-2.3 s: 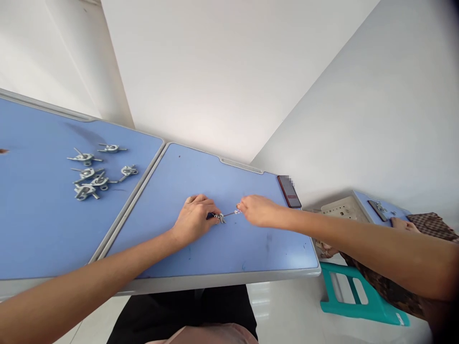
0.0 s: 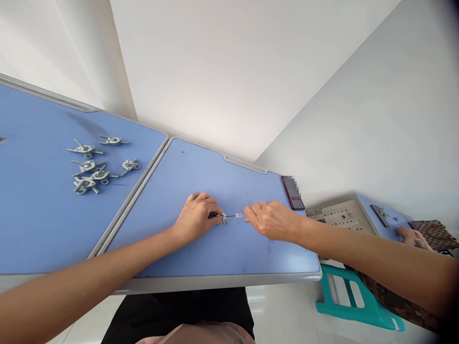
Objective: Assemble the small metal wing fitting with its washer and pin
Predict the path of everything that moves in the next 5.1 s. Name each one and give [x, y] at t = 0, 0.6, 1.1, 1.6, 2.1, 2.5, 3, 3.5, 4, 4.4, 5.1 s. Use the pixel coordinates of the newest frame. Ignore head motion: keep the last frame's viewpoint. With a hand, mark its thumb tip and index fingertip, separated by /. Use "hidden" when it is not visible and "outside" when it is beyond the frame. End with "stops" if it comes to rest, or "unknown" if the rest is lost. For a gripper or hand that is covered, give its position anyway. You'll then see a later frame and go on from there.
small thin screwdriver: [238, 216] [237, 214] [241, 206] [265, 230] hidden hidden hidden hidden hidden hidden hidden
tiny metal washer: hidden hidden hidden [245, 210] [243, 210] [236, 216] hidden hidden hidden hidden hidden
left hand: [221, 218]/[223, 217] [222, 218]/[223, 216] [221, 218]/[223, 216] [214, 218]/[221, 210] [209, 212]/[213, 208] [211, 209]/[214, 211] [212, 205]/[215, 212] stops
right hand: [247, 217]/[252, 218] [252, 216]/[246, 214] [250, 205]/[248, 211] [258, 224]/[258, 218] [245, 212]/[240, 211] [237, 213]/[236, 217] [220, 209]/[223, 214] [223, 209]/[224, 212] [219, 205]/[221, 209] [223, 207]/[221, 214] [221, 208]/[222, 214]

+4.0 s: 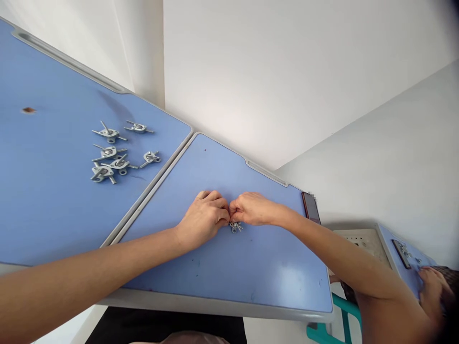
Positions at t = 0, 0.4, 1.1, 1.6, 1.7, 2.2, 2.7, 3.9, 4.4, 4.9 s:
small thin screwdriver: hidden hidden hidden hidden hidden [269, 244] hidden [266, 231] [257, 223] [258, 212]
left hand: [228, 216]/[226, 224] [228, 216]/[227, 224] [226, 216]/[226, 225] [227, 216]/[227, 225] [227, 217]/[227, 225] [224, 226]/[230, 223] [233, 220]/[227, 224] [234, 225]/[234, 221] [233, 223]/[234, 218] [240, 227]/[241, 216]
right hand: [235, 218]/[237, 223] [238, 221]/[236, 228] [235, 222]/[235, 228] [233, 225]/[234, 220] [232, 225]/[235, 215] [258, 218]/[250, 218] [242, 227]/[234, 220] [271, 216]/[261, 209] [260, 209]/[249, 204] [257, 200]/[255, 194]

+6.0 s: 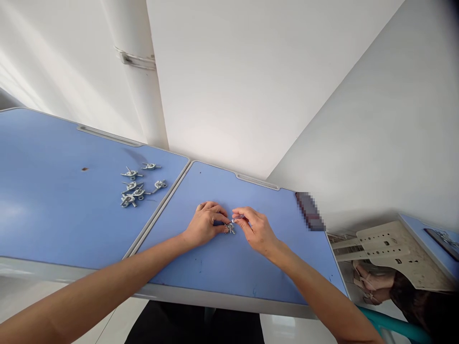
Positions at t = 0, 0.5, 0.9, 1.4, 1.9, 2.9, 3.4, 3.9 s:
right hand: [237, 217]/[231, 213] [232, 216]/[235, 217] [236, 217]/[244, 216] [239, 220]/[243, 217] [241, 221]/[238, 215] [242, 221]/[237, 219] [233, 219]/[240, 216] [227, 218]/[238, 214]

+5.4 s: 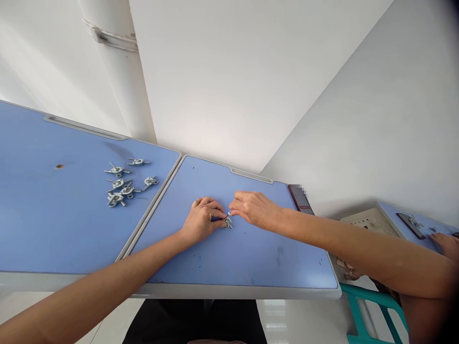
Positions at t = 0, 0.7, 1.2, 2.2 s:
small thin screwdriver: [229, 212] [231, 210] [235, 208] [241, 204]
right hand: [232, 213]/[236, 213] [234, 205]/[234, 204] [235, 216]/[236, 218] [248, 210]/[241, 203]

